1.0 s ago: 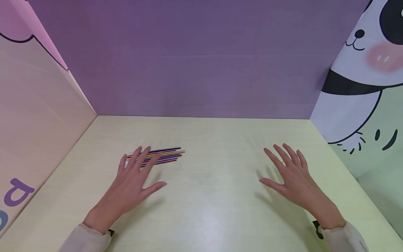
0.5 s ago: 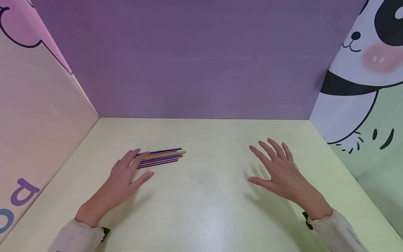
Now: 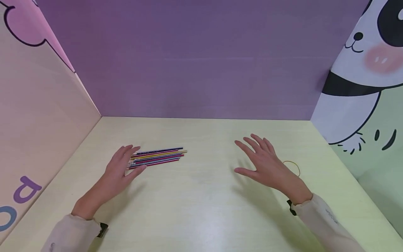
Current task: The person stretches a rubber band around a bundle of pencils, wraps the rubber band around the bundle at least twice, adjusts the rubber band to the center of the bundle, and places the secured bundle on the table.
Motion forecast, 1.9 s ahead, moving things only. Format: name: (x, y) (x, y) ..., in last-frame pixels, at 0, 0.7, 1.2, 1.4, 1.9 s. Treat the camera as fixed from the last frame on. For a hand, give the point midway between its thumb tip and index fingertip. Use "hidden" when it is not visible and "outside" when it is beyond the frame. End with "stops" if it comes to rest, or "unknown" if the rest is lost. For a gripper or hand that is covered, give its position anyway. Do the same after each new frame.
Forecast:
left hand: (139, 156) (117, 138) (107, 135) (104, 137) (109, 141)
right hand: (230, 155) (207, 132) (192, 124) (189, 124) (183, 132)

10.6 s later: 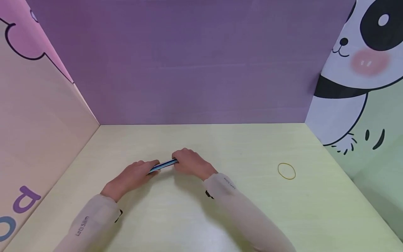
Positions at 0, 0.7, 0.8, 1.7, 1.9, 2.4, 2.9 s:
bundle of colored pencils: (161, 167) (188, 172) (191, 174) (213, 181) (214, 180) (215, 184) (220, 190)
left hand: (153, 173) (184, 183) (188, 184) (224, 185) (223, 186) (224, 189) (230, 183)
right hand: (171, 163) (193, 159) (196, 156) (209, 148) (208, 145) (204, 148) (205, 152)

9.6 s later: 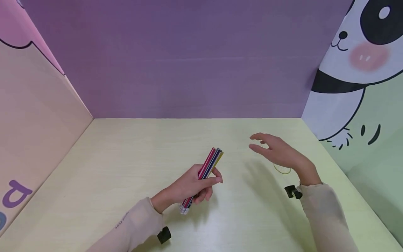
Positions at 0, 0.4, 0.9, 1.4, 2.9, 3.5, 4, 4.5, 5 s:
bundle of colored pencils: (202, 179) (198, 175) (199, 176) (198, 175) (199, 177) (199, 177) (200, 179) (206, 188) (207, 190)
yellow rubber band: (282, 167) (282, 167) (282, 165) (282, 160) (271, 138) (257, 144) (246, 148) (227, 161) (218, 171)
left hand: (215, 179) (211, 171) (212, 171) (211, 170) (212, 172) (211, 172) (214, 175) (219, 189) (220, 192)
right hand: (243, 142) (262, 153) (278, 158) (280, 153) (261, 137) (248, 144) (237, 149) (217, 164) (206, 175)

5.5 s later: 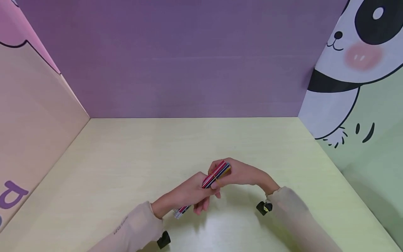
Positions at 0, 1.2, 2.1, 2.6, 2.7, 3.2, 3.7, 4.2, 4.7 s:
bundle of colored pencils: (203, 188) (198, 188) (202, 181) (201, 173) (200, 174) (190, 158) (193, 160) (197, 170) (198, 177)
yellow rubber band: (214, 176) (207, 177) (214, 175) (214, 166) (214, 165) (206, 151) (210, 155) (212, 167) (218, 172)
left hand: (213, 192) (203, 191) (205, 185) (208, 177) (208, 177) (198, 161) (202, 162) (205, 171) (199, 181)
right hand: (206, 182) (201, 183) (206, 176) (208, 171) (209, 170) (217, 157) (213, 157) (209, 171) (214, 172)

